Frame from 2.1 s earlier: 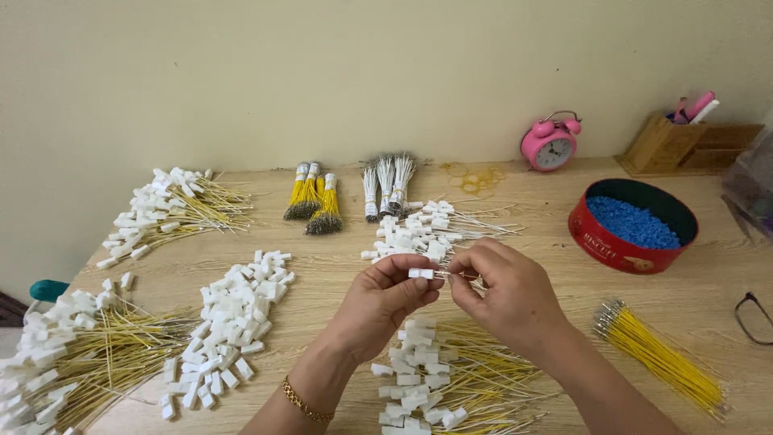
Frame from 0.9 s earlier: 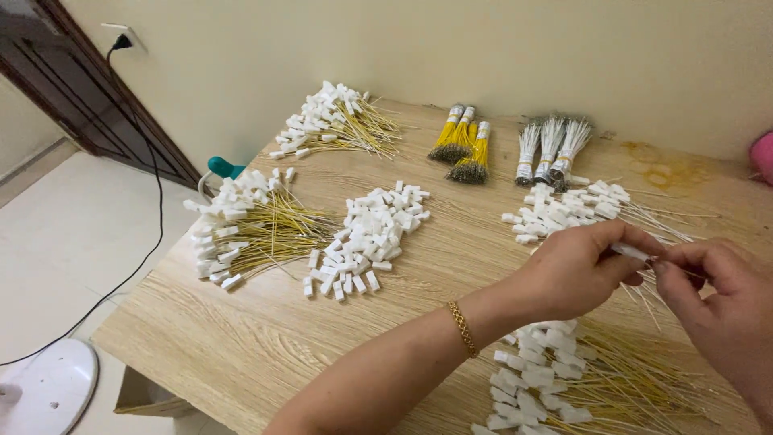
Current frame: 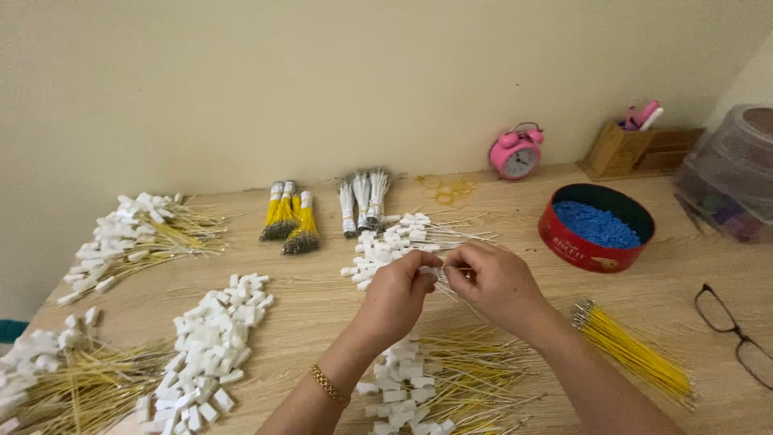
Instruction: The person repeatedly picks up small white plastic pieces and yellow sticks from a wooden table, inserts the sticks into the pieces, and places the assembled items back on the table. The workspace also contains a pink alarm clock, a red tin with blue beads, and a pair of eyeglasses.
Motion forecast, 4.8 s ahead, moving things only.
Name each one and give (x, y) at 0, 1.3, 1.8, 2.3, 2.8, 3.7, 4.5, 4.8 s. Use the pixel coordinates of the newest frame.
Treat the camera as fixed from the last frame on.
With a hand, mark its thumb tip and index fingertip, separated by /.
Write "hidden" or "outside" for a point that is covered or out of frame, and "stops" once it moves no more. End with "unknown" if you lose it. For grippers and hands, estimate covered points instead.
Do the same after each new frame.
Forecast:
white plastic connector: (429, 271) (425, 277) (428, 278) (435, 283) (424, 327) hidden hidden hidden
small bunch of yellow wires: hidden hidden hidden hidden (609, 312) (609, 232) (463, 250) (473, 260)
left hand: (430, 276)/(435, 264) (418, 275)/(431, 269) (420, 276)/(432, 270) (428, 289)/(439, 277) (418, 335)/(424, 323) (424, 269)/(415, 251) (418, 259)/(419, 258) (416, 260)/(422, 253)
right hand: (448, 273)/(452, 267) (442, 282)/(446, 274) (445, 285)/(450, 274) (475, 276)/(479, 271) (610, 317)/(618, 313) (618, 245)/(621, 237) (464, 262)/(461, 264) (466, 271)/(462, 264)

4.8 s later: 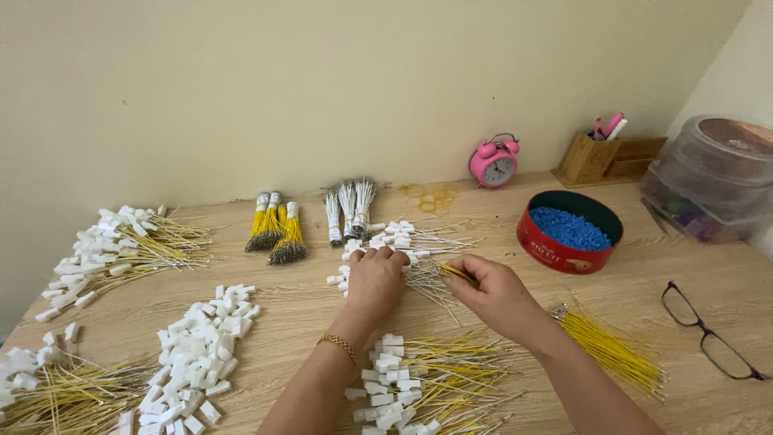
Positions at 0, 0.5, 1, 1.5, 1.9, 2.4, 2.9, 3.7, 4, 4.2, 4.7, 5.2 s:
white plastic connector: hidden (384, 262) (411, 286) (417, 292) (413, 290) (415, 293) (422, 295) (423, 299) (424, 306) (414, 313) (387, 330) (387, 330)
small bunch of yellow wires: (453, 271) (454, 272) (451, 278) (450, 282) (452, 282) (450, 285) (450, 284) (446, 291) (448, 293) (497, 233) (479, 247) (455, 250)
left hand: (399, 273)/(405, 266) (391, 266)/(397, 252) (410, 293)/(415, 277) (404, 292)/(414, 285) (399, 288)/(412, 281) (402, 291)/(414, 284) (412, 294)/(422, 289) (414, 294)/(423, 291) (413, 304)/(421, 301) (411, 353)/(416, 348) (376, 257)/(375, 247) (387, 254)/(377, 246)
right hand: (447, 281)/(443, 275) (441, 285)/(443, 284) (441, 288)/(436, 283) (442, 293)/(444, 286) (443, 295)/(446, 287) (441, 297)/(443, 291) (441, 296)/(447, 293) (444, 306)/(445, 291) (444, 299)/(452, 298) (487, 243)/(479, 255) (468, 256)/(469, 255) (447, 263)/(447, 266)

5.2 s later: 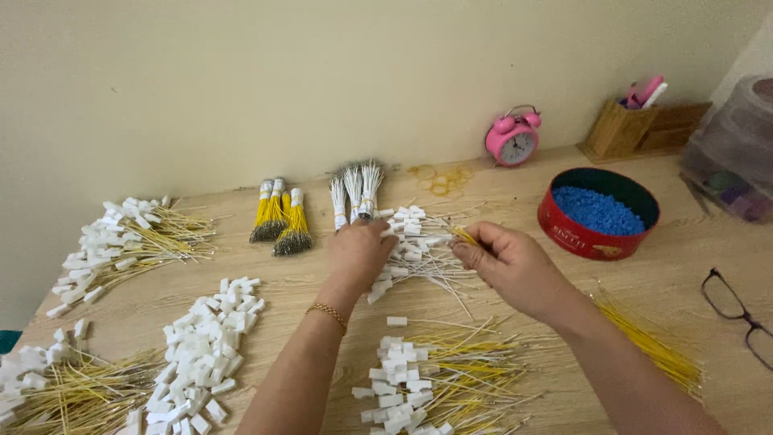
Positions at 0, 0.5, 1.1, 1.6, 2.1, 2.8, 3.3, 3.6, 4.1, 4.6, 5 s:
white plastic connector: hidden (391, 234) (404, 256) (417, 277) (415, 276) (413, 275) (412, 275) (413, 276) (413, 285) (413, 284) (415, 294)
small bunch of yellow wires: (465, 237) (457, 252) (440, 264) (443, 267) (442, 262) (457, 268) (456, 268) (445, 277) (440, 282) (440, 279) (439, 289)
left hand: (395, 241)/(384, 232) (399, 239)/(397, 230) (411, 277)/(419, 278) (414, 278)/(421, 280) (411, 277)/(414, 280) (399, 273)/(407, 264) (396, 272)/(404, 264) (397, 267)/(405, 273) (395, 265)/(409, 279) (398, 266)/(405, 279) (402, 276)/(406, 288)
right hand: (457, 251)/(457, 254) (447, 266)/(446, 263) (431, 279)/(430, 280) (434, 280)/(434, 284) (433, 270)/(432, 275) (442, 283)/(441, 278) (440, 282)/(445, 281) (435, 291)/(444, 281) (430, 293)/(436, 285) (434, 292)/(435, 277) (435, 298)/(441, 291)

